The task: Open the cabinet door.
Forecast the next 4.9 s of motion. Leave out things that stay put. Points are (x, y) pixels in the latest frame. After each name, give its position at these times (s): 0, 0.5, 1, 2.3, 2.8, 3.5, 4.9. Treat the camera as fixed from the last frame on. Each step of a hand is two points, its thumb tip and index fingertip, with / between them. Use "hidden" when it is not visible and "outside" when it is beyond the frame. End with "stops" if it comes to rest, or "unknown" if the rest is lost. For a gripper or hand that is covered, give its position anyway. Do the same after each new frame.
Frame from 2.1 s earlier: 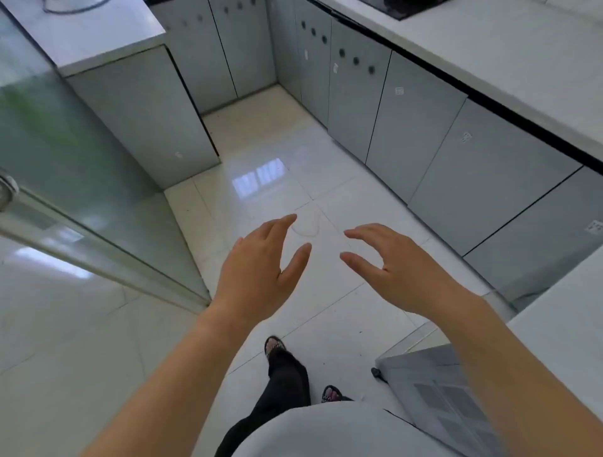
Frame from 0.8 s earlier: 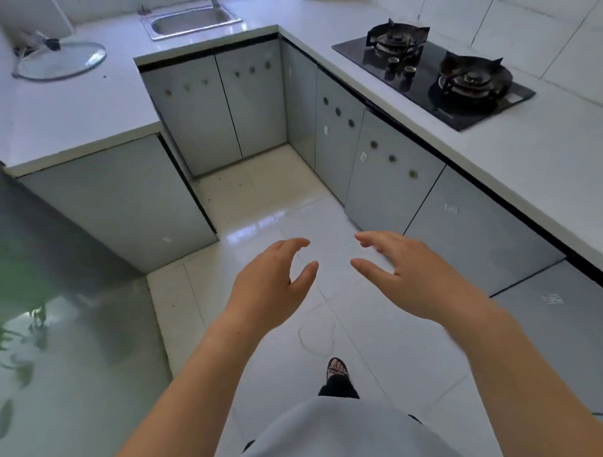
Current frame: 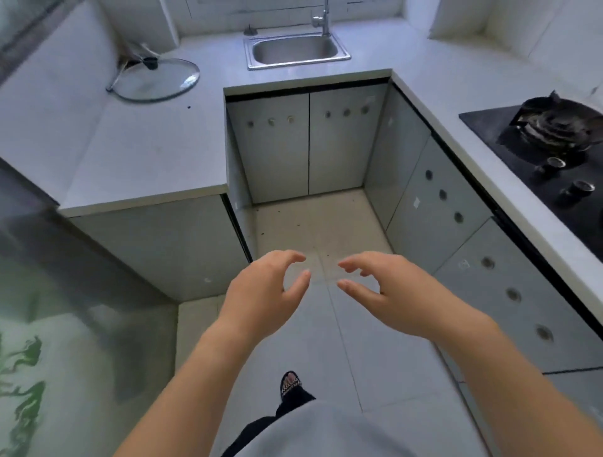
left hand: (308, 270)/(307, 256) (365, 176)/(361, 173) (380, 112)/(375, 111) (246, 78)/(239, 83) (255, 85)/(248, 91) (243, 152)/(233, 150) (235, 166)/(224, 151)
right hand: (337, 279)/(334, 260) (387, 178)/(384, 174) (402, 114)/(394, 113) (256, 68)/(248, 71) (263, 74)/(254, 81) (248, 144)/(239, 144) (227, 152)/(220, 139)

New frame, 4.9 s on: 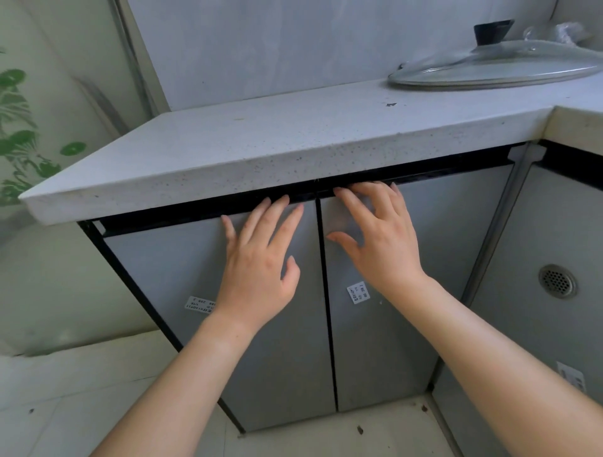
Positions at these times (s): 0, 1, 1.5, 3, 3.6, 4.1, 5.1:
grey cabinet door with square sticker: (400, 287) (395, 318) (401, 342) (583, 366) (550, 325) stops
grey cabinet door with long sticker: (240, 316) (240, 316) (240, 316) (240, 316) (240, 316) (240, 325) (258, 357)
left hand: (288, 259)/(296, 207) (342, 286)/(347, 268) (374, 322)/(374, 298) outside (420, 326)/(428, 285) (267, 308)/(265, 268) (253, 222)/(253, 210)
right hand: (334, 229)/(343, 191) (347, 244)/(365, 204) (381, 263)/(418, 202) outside (463, 324)/(490, 279) (305, 251)/(317, 219) (313, 311)/(310, 284)

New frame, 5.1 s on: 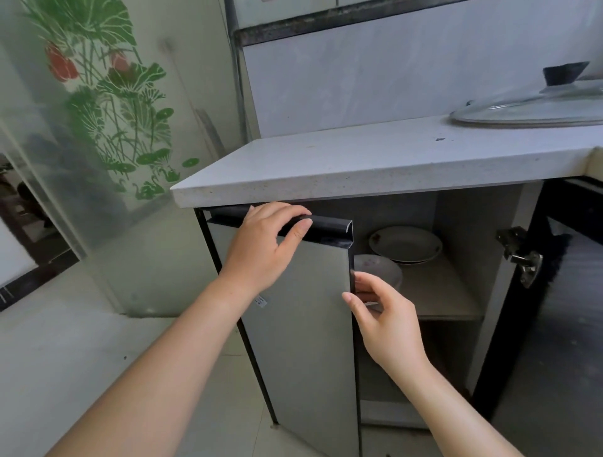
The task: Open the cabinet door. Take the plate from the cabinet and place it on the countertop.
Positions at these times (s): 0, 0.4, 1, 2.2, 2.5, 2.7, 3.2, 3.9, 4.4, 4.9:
grey cabinet door with long sticker: (297, 325) (296, 333) (279, 346) (209, 335) stops
stack of white plates with pink flowers: (374, 273) (374, 273) (374, 273) (374, 273) (374, 273) (374, 273) (374, 273) (374, 273) (361, 279) (364, 287)
left hand: (307, 218)/(308, 211) (303, 226)/(306, 221) (260, 250)/(273, 240) (51, 314)/(84, 288) (65, 299)/(89, 274) (98, 264)/(121, 240) (297, 278)/(304, 262) (346, 302)/(347, 283) (349, 304)/(352, 297) (351, 304)/(354, 295)
right hand: (344, 297)/(345, 275) (341, 310)/(339, 285) (299, 361)/(299, 323) (120, 410)/(116, 368) (137, 407)/(142, 359) (202, 375)/(209, 333) (344, 327)/(351, 297) (385, 308)/(388, 287) (379, 311)/(376, 300) (382, 317)/(386, 295)

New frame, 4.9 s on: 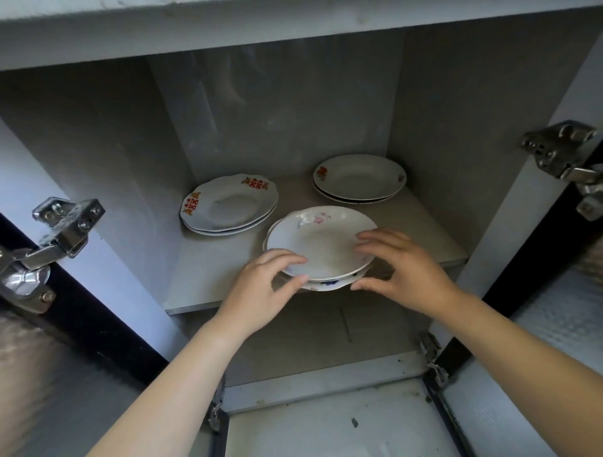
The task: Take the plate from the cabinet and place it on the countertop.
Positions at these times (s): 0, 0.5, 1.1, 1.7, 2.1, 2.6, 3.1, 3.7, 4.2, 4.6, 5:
stack of white plates with pink flowers: (321, 246) (322, 246) (323, 258) (329, 275) (360, 316) (432, 348) hidden hidden hidden hidden hidden
left hand: (304, 275)/(307, 259) (283, 250)/(269, 227) (280, 274)/(279, 250) (281, 285)/(285, 254) (301, 322)/(313, 292) (321, 362)/(358, 300) unknown
right hand: (352, 288)/(353, 252) (356, 235)/(364, 221) (364, 251)/(374, 232) (384, 270)/(380, 244) (424, 321)/(424, 283) (560, 384)/(541, 307) unknown

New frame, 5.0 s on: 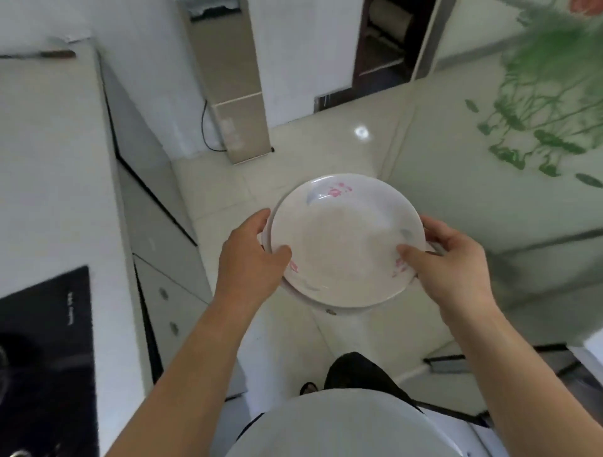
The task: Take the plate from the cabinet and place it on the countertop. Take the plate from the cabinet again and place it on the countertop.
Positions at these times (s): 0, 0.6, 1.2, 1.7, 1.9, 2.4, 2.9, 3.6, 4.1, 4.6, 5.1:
stack of white plates with pink flowers: (346, 242) (235, 121) (105, 78) (11, 111) outside outside outside outside outside outside outside
left hand: (293, 245)/(282, 205) (195, 132)/(172, 111) (71, 96)/(43, 83) outside outside outside outside outside outside outside outside
right hand: (402, 247)/(406, 214) (268, 108)/(262, 82) (129, 58)/(110, 30) (21, 77)/outside outside outside outside outside outside outside outside

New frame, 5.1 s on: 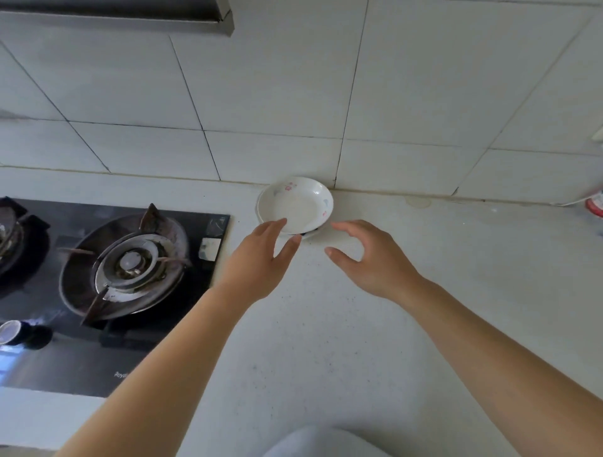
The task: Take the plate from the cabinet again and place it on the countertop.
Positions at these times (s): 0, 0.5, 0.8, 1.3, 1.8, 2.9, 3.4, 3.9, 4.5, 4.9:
left hand: (296, 234)/(283, 213) (306, 355)/(289, 323) (298, 456)/(269, 412) outside unknown
right hand: (327, 247)/(331, 221) (348, 334)/(338, 302) (336, 433)/(314, 391) outside unknown

